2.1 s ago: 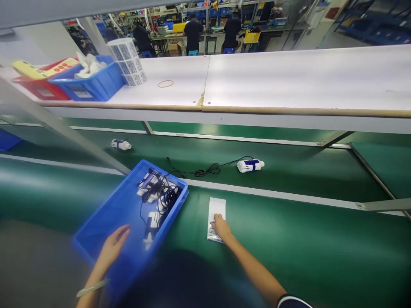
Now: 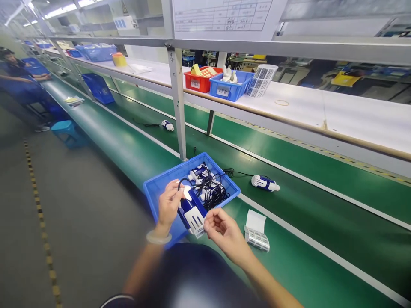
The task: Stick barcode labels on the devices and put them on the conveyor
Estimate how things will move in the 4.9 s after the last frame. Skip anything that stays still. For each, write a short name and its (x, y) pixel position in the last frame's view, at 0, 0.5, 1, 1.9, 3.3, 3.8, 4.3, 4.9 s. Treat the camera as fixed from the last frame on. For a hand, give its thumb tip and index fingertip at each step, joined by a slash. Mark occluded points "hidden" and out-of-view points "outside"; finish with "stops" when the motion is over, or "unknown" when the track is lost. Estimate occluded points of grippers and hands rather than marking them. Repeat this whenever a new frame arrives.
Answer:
barcode label sheet: (256, 231) (256, 231) (256, 231) (256, 231) (256, 231) (256, 231) (256, 231) (246, 236)
blue and white corded device: (191, 211) (196, 221) (198, 223) (205, 221) (360, 206) (350, 219) (340, 216) (323, 211)
small barcode label: (205, 222) (200, 228) (201, 228) (206, 230) hidden hidden hidden hidden
left hand: (182, 190)/(185, 198) (192, 195)/(196, 208) (194, 196)/(198, 209) (199, 197)/(202, 211) (208, 198)/(205, 193) (190, 201)/(183, 197) (196, 203)/(190, 198) (244, 228)/(236, 215)
right hand: (204, 223)/(207, 221) (206, 223)/(206, 224) (207, 225)/(208, 225) (201, 230)/(214, 201) (370, 205)/(368, 206) (357, 211)/(361, 214) unknown

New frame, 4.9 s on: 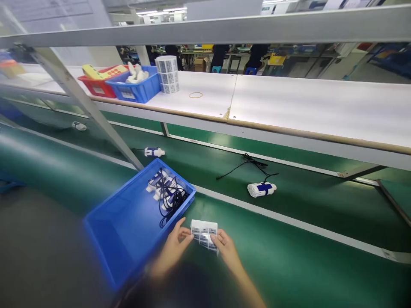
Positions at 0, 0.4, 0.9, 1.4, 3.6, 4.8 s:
barcode label sheet: (204, 234) (189, 244) (179, 263) (177, 270) (227, 237) (227, 237)
blue and white corded device: hidden hidden (155, 211) (155, 211) (147, 181) (96, 289)
left hand: (190, 234)/(187, 219) (175, 247)/(176, 225) (166, 256)/(162, 261) (168, 258)/(165, 268) (139, 182)/(143, 182) (68, 266)/(94, 267)
right hand: (213, 233)/(210, 234) (187, 255)/(187, 235) (173, 263)/(175, 263) (171, 265)/(178, 275) unknown

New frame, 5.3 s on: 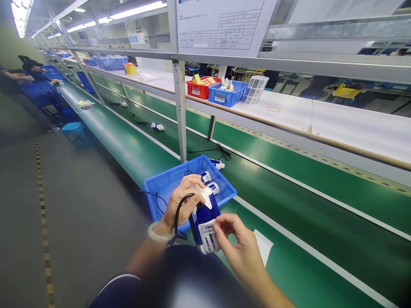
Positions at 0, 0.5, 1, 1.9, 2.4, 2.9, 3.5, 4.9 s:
barcode label sheet: (263, 247) (263, 247) (263, 247) (263, 247) (263, 247) (263, 247) (259, 264) (240, 248)
blue and white corded device: (205, 221) (206, 221) (207, 223) (313, 217) (373, 222) (351, 224) (259, 181) (259, 181)
left hand: (201, 194)/(206, 205) (201, 195)/(206, 206) (205, 199)/(208, 208) (206, 211)/(204, 212) unknown
right hand: (217, 225)/(215, 224) (216, 227)/(214, 227) (212, 226)/(214, 201) (315, 218)/(311, 215) (378, 229)/(364, 221) (343, 233)/(340, 233) outside/(250, 281) (243, 245)/(240, 240)

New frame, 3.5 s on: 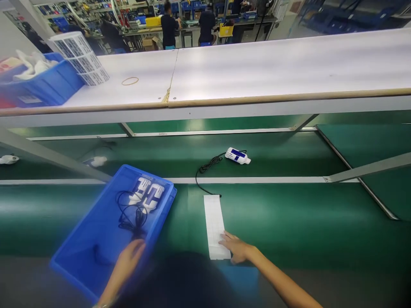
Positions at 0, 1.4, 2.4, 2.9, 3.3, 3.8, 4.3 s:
barcode label sheet: (216, 227) (179, 256) (185, 237) (172, 232) stops
blue and white corded device: (152, 198) (152, 198) (152, 198) (152, 196) (157, 195) (121, 226) (70, 299)
small barcode label: hidden hidden (185, 225) (194, 208) (178, 217) (147, 233) outside
left hand: (144, 244)/(144, 241) (173, 249)/(180, 248) (177, 231)/(184, 233) (143, 197)/(143, 198) (145, 194)/(148, 196) (106, 224)/(116, 222) (28, 292)/(49, 294)
right hand: (233, 260)/(219, 241) (183, 247)/(182, 240) (187, 226)/(186, 227) (196, 211)/(199, 210) unknown

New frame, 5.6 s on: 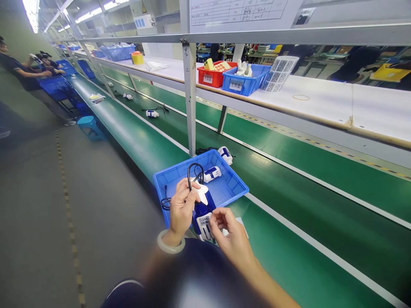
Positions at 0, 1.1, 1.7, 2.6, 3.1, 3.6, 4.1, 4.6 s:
barcode label sheet: (239, 228) (239, 228) (239, 228) (229, 230) (226, 232) stops
blue and white corded device: (204, 210) (256, 223) (311, 190) (291, 185) stops
blue and white corded device: (210, 174) (210, 174) (210, 174) (211, 174) (212, 175) (214, 177) (212, 176) (206, 197)
small barcode label: hidden hidden hidden hidden hidden (240, 225) (246, 200) (234, 208)
left hand: (194, 190)/(199, 203) (276, 195)/(283, 202) (221, 185)/(220, 188) (206, 170)/(200, 171) unknown
right hand: (212, 219)/(211, 218) (255, 217)/(244, 211) (305, 190)/(312, 193) (219, 227)/(222, 226) (218, 228)/(218, 229) (242, 226)/(241, 230) (249, 200)/(247, 204) (237, 210)/(236, 212)

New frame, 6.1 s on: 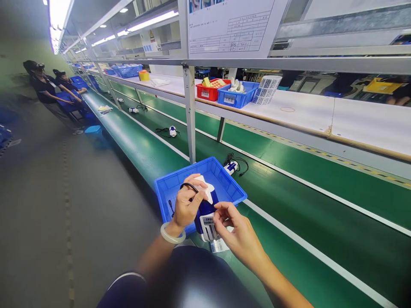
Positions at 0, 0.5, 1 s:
left hand: (203, 191)/(208, 200) (204, 194)/(209, 202) (211, 193)/(216, 203)
right hand: (215, 217)/(213, 210) (212, 221)/(213, 207) (218, 221)/(217, 199)

